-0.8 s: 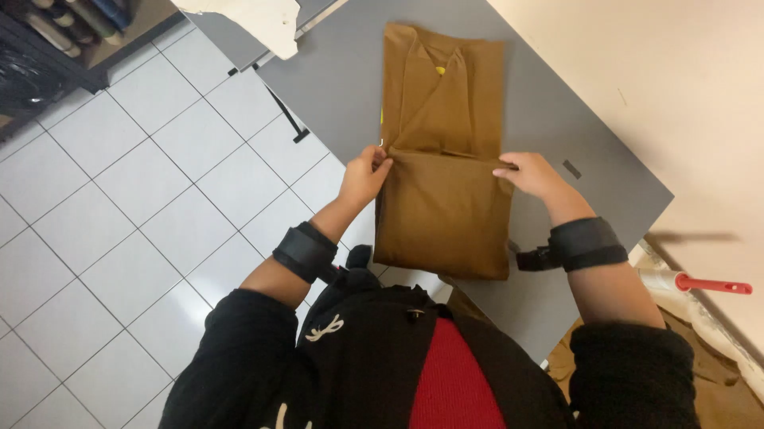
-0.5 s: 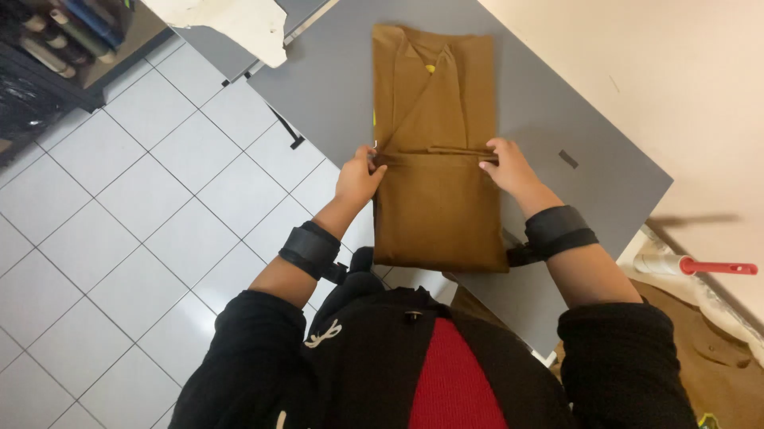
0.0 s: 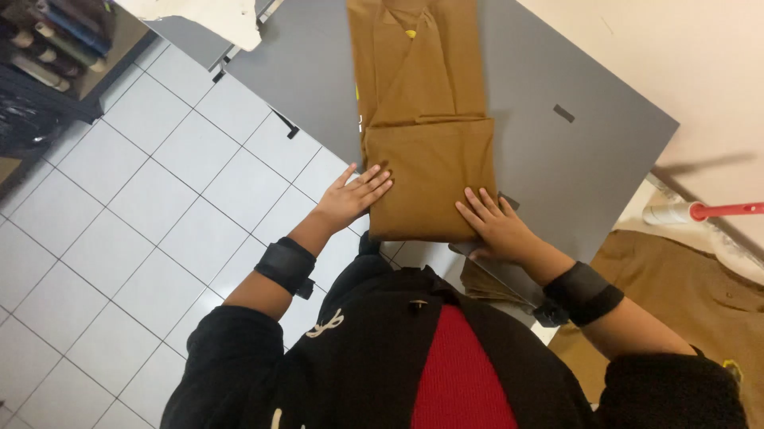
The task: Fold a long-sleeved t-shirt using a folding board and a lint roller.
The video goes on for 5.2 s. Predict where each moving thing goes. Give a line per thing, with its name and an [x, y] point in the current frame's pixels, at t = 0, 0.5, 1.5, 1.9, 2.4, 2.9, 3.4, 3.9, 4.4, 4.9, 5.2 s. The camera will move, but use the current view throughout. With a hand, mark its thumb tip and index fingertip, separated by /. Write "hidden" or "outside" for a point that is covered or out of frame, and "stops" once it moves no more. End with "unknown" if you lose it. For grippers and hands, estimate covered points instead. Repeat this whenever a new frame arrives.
brown long-sleeved t-shirt: [426, 123] [424, 145] [440, 137] [436, 141] [424, 112] [419, 120] [444, 108] [522, 56] [441, 155] [450, 157] [458, 158]
left hand: [365, 198]/[390, 181] [373, 235]/[397, 217] [392, 127]/[389, 109] [388, 166]/[375, 151] [364, 163]/[359, 164] [337, 177]/[329, 168] [368, 154]/[370, 153] [420, 75]/[426, 74] [369, 162]/[370, 135] [366, 171]/[359, 161] [378, 155]/[373, 150]
right hand: [473, 263]/[456, 203] [494, 240]/[474, 229] [503, 86]/[502, 96] [490, 102]/[511, 88] [384, 206]/[378, 153] [381, 173]/[374, 146] [467, 94]/[463, 89] [581, 92]/[577, 72] [461, 239]/[468, 233] [460, 241]/[473, 239] [468, 240]/[467, 241]

